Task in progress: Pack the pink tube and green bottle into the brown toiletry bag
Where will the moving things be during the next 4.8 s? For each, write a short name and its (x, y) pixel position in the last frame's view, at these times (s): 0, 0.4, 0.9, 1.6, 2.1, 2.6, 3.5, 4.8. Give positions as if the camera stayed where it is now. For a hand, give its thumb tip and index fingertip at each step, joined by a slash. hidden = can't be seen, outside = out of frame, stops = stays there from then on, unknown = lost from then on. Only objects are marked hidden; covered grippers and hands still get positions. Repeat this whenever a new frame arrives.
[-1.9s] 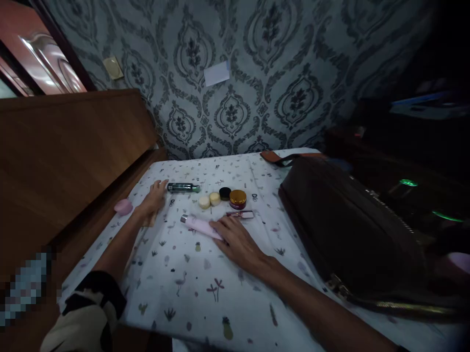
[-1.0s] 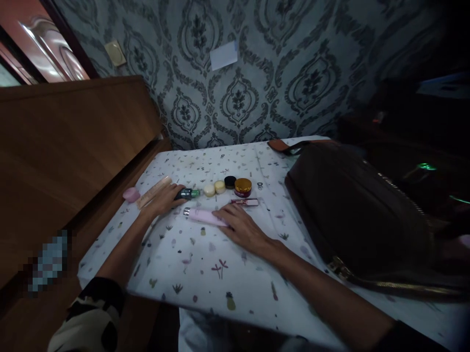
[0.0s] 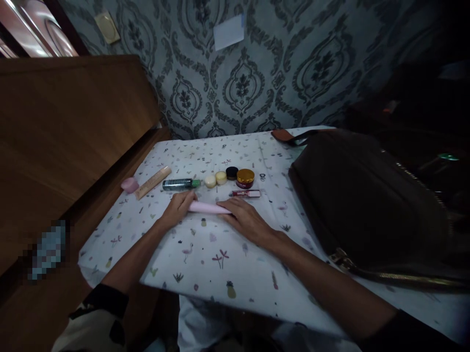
pink tube with silver cap: (208, 208) (208, 208) (202, 212) (219, 197) (226, 204) (241, 206) (255, 215) (254, 208)
left hand: (195, 192)/(196, 205) (190, 186)/(192, 200) (187, 175)/(188, 183) (228, 213)/(221, 208) (222, 209)/(220, 201) (244, 227)/(241, 216) (257, 231)/(255, 218) (245, 214)/(245, 213)
right hand: (220, 213)/(214, 206) (217, 214)/(215, 215) (207, 219)/(217, 230) (234, 190)/(234, 193) (236, 192)/(239, 201) (238, 192)/(230, 187) (291, 157)/(274, 179) (288, 169)/(276, 180)

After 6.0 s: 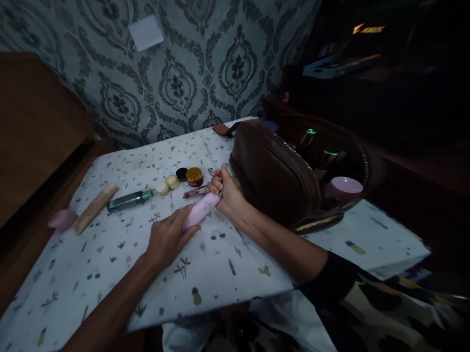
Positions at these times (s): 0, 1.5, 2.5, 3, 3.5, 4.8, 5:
pink tube with silver cap: (201, 210) (162, 233) (159, 229) (162, 233) (166, 235) (166, 235) (171, 236)
left hand: (195, 223)/(191, 207) (150, 191)/(142, 206) (146, 194)/(138, 209) (151, 195)/(142, 208) (154, 194)/(149, 206) (154, 194)/(156, 206) (157, 196)/(156, 204)
right hand: (224, 156)/(215, 175) (167, 261)/(171, 239) (155, 242)/(158, 244) (205, 184)/(201, 180) (208, 197)/(203, 191) (161, 225)/(156, 213) (175, 247)/(160, 224)

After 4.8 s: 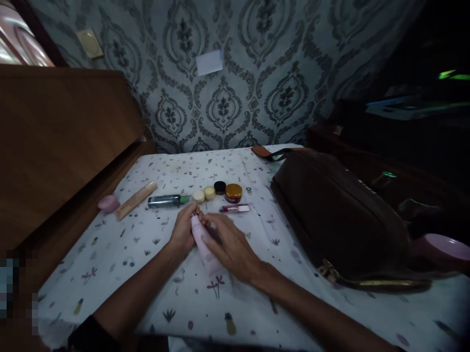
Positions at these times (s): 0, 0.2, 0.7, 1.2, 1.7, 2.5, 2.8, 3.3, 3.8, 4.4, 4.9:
pink tube with silver cap: (206, 244) (207, 246) (203, 239) (204, 232) (216, 234) (247, 236) (243, 239) (239, 237) (301, 251) outside (395, 181)
left hand: (200, 201)/(197, 213) (201, 203)/(197, 210) (138, 220)/(137, 226) (196, 207)/(196, 210) (209, 201)/(207, 206) (243, 261)/(247, 252) (243, 258)/(244, 251) (242, 256)/(235, 249) (298, 257)/(302, 253) (467, 223)/(466, 171) (377, 210)/(409, 215)
right hand: (204, 234)/(200, 220) (208, 259)/(197, 231) (213, 252)/(201, 234) (211, 246)/(207, 228) (223, 243)/(221, 233) (271, 202)/(268, 218) (276, 200)/(268, 218) (294, 195)/(263, 219) (466, 259)/(408, 274) unknown

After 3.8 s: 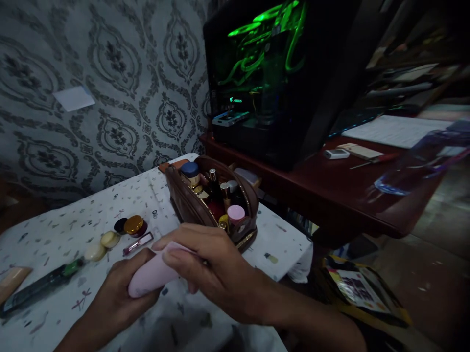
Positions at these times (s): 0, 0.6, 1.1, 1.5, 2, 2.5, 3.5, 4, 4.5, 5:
pink tube with silver cap: (156, 271) (254, 162) (207, 177) (194, 189) (196, 188) (193, 184) (187, 177) (187, 176) (192, 182) (190, 178)
left hand: (158, 277)/(161, 271) (210, 204)/(199, 173) (190, 208)/(202, 205) (190, 210)/(201, 205) (189, 210)/(202, 205) (189, 210)/(203, 203) (191, 210)/(202, 203) (190, 209)/(202, 203) (181, 235)/(188, 216) (146, 258)/(152, 251)
right hand: (157, 254)/(158, 274) (291, 138)/(279, 144) (205, 165)/(214, 178) (197, 182)/(193, 185) (200, 175)/(199, 181) (193, 180)/(186, 183) (187, 180)/(184, 175) (188, 178)/(182, 174) (190, 172)/(183, 173) unknown

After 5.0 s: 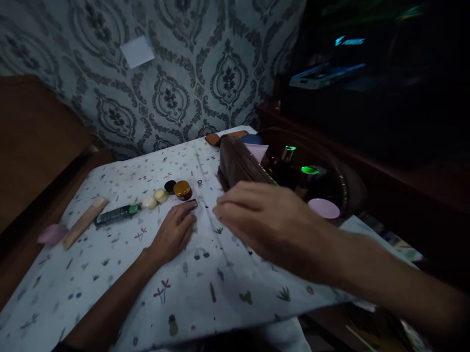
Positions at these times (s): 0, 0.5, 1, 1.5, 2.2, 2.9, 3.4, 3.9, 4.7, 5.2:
green bottle: (117, 214) (117, 214) (117, 214) (118, 215) (113, 248) (176, 223) (170, 228) (169, 236) (152, 222) (143, 249)
left hand: (191, 223)/(198, 218) (182, 211)/(181, 203) (174, 209)/(178, 203) (131, 200)/(124, 194) (128, 251)/(124, 239) (185, 237)/(175, 222) (179, 236)/(170, 222) (169, 253)/(175, 240) (168, 221)/(165, 218) (125, 237)/(140, 238)

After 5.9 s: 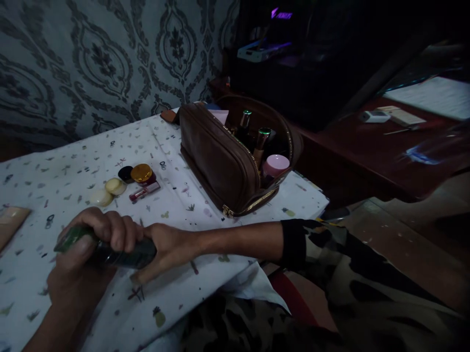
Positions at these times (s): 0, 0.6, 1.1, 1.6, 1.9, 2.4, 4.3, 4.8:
green bottle: (112, 249) (114, 252) (119, 233) (119, 226) (118, 227) (133, 213) (178, 246) (320, 143)
left hand: (96, 233)/(104, 245) (86, 217)/(90, 239) (120, 196)/(108, 216) (118, 191)/(110, 213) (118, 188)/(107, 212) unknown
right hand: (127, 292)/(139, 264) (115, 298)/(132, 270) (124, 265)/(141, 261) (133, 259)/(146, 250) (127, 260)/(142, 246) (134, 248)/(132, 195) (196, 254)/(187, 218) unknown

